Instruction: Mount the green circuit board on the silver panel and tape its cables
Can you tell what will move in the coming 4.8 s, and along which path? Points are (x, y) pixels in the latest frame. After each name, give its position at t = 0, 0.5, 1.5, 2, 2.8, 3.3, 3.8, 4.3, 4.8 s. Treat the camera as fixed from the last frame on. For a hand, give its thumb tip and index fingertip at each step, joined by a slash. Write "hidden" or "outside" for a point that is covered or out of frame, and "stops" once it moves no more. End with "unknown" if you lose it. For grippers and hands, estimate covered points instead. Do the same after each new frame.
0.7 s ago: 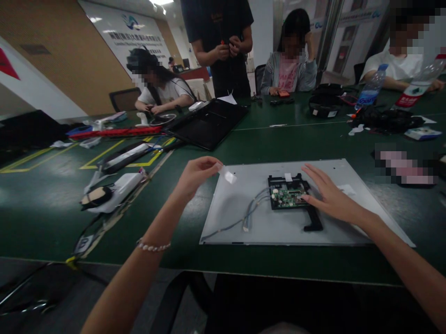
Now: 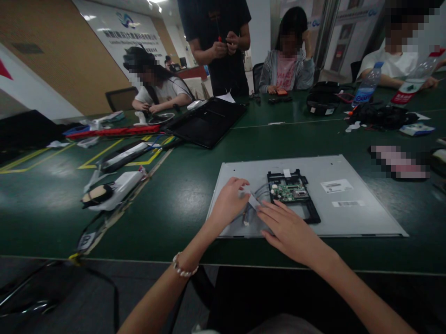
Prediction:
silver panel: (293, 197) (293, 197) (293, 197) (293, 197) (271, 196) (240, 196) (218, 193) (207, 192) (203, 187)
long white tape strip: (254, 201) (250, 197) (257, 204) (170, 190) stops
left hand: (247, 194)/(251, 187) (254, 210)/(258, 204) (260, 209)/(256, 201) (213, 195)/(209, 183) (190, 175)/(197, 174) (173, 172)/(169, 172) (172, 174)/(165, 179) (167, 177)/(163, 183) (173, 172)/(167, 165)
right hand: (264, 231)/(255, 217) (261, 238)/(253, 215) (288, 251)/(275, 218) (393, 174)/(373, 170) (391, 172)/(362, 166) (318, 192)/(309, 169) (268, 228)/(261, 192) (251, 228)/(246, 198) (245, 222)/(241, 195)

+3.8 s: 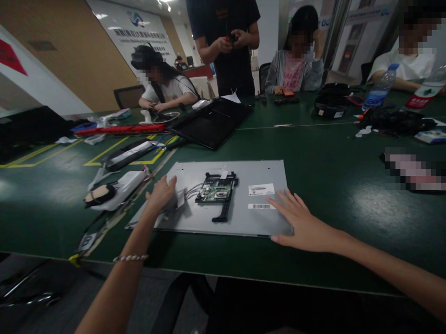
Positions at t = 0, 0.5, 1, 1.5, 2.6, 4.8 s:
silver panel: (222, 197) (211, 194) (207, 192) stops
green circuit board in black bracket with cables: (216, 191) (216, 191) (216, 191) (202, 184) (197, 173) (197, 173)
left hand: (175, 175)/(169, 179) (171, 178)/(166, 183) (176, 174)/(171, 166) (215, 188)/(212, 172) (205, 158)/(206, 155) (170, 169)/(169, 166)
right hand: (275, 238)/(268, 199) (256, 238)/(251, 205) (250, 232)/(246, 201) (250, 230)/(247, 200) (250, 228)/(248, 199) (253, 231)/(248, 200)

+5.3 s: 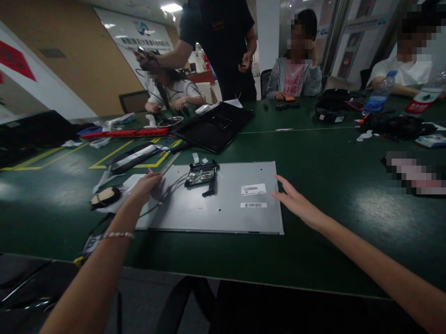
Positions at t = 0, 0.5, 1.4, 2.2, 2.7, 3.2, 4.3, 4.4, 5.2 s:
silver panel: (215, 197) (227, 201) (272, 207) (293, 205) (297, 204) stops
green circuit board in black bracket with cables: (201, 176) (201, 176) (201, 176) (201, 176) (271, 178) (289, 193) (293, 198) stops
short white tape strip: (205, 161) (205, 161) (205, 161) (205, 161) (205, 161) (205, 161) (206, 160) (206, 160) (268, 161)
left hand: (164, 178)/(164, 177) (162, 178)/(162, 177) (205, 183)/(203, 175) (234, 193)/(230, 178) (262, 195)/(259, 162) (277, 209)/(277, 171) (207, 163)/(207, 158) (205, 163)/(205, 160) (263, 164)/(266, 164)
right hand: (272, 195)/(273, 176) (302, 186)/(300, 170) (381, 185)/(362, 172) (346, 190)/(344, 173) (327, 186)/(325, 174) (328, 185)/(325, 173) unknown

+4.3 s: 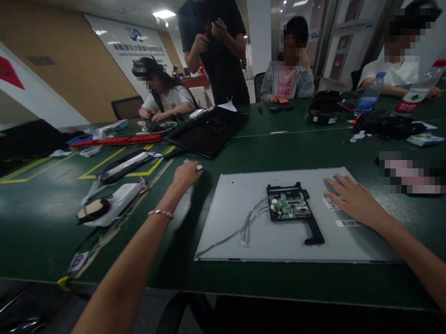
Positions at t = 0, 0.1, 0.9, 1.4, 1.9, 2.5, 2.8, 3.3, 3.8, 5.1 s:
long white tape strip: (190, 165) (190, 165) (190, 165) (190, 165) (190, 165) (190, 166) (189, 163) hidden hidden (253, 217)
short white tape strip: (199, 168) (199, 167) (262, 167) (291, 181) (292, 181) (288, 184) stops
left hand: (201, 170)/(201, 164) (199, 170)/(199, 167) (258, 170)/(261, 170) (286, 185)/(285, 189) (288, 182)/(290, 183) (198, 173)/(196, 164) (194, 168)/(194, 166) (221, 175)/(226, 170) (255, 216)/(262, 205) (249, 229)/(251, 214)

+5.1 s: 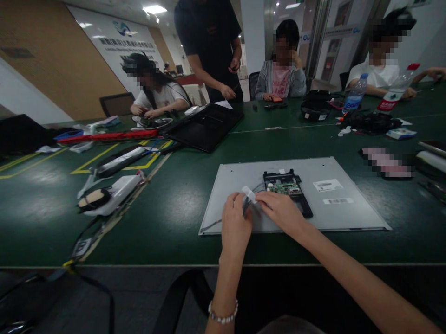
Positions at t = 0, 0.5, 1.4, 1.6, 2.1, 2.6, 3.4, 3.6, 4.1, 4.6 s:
silver panel: (286, 196) (286, 196) (286, 196) (286, 196) (280, 195) (246, 192) (212, 191) stops
green circuit board in black bracket with cables: (283, 187) (283, 187) (283, 187) (283, 187) (283, 187) (283, 187) (283, 187) (283, 187) (205, 186) (196, 178)
left hand: (246, 209)/(248, 195) (249, 207)/(254, 198) (243, 201)/(239, 194) (218, 192)/(213, 186) (204, 187)/(206, 186) unknown
right hand: (261, 203)/(252, 203) (263, 211)/(254, 213) (393, 184)/(378, 169) (390, 180)/(374, 169) (369, 176)/(364, 165) (303, 223)/(291, 197) (264, 227)/(252, 201) (258, 227)/(246, 200) unknown

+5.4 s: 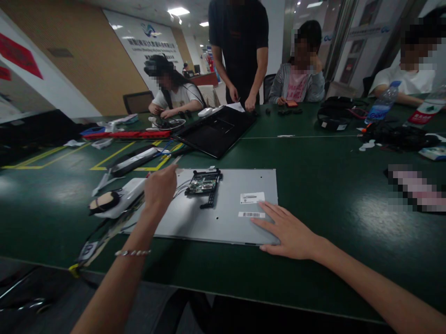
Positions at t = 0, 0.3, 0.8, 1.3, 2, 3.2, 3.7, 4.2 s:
long white tape strip: (177, 161) (190, 160) (202, 160) stops
left hand: (176, 172)/(178, 166) (200, 166)/(204, 163) (213, 170)/(216, 166) (209, 164)/(210, 161) (207, 163)/(214, 162) (176, 177)/(175, 169) (172, 184)/(169, 178) (166, 181)/(168, 178)

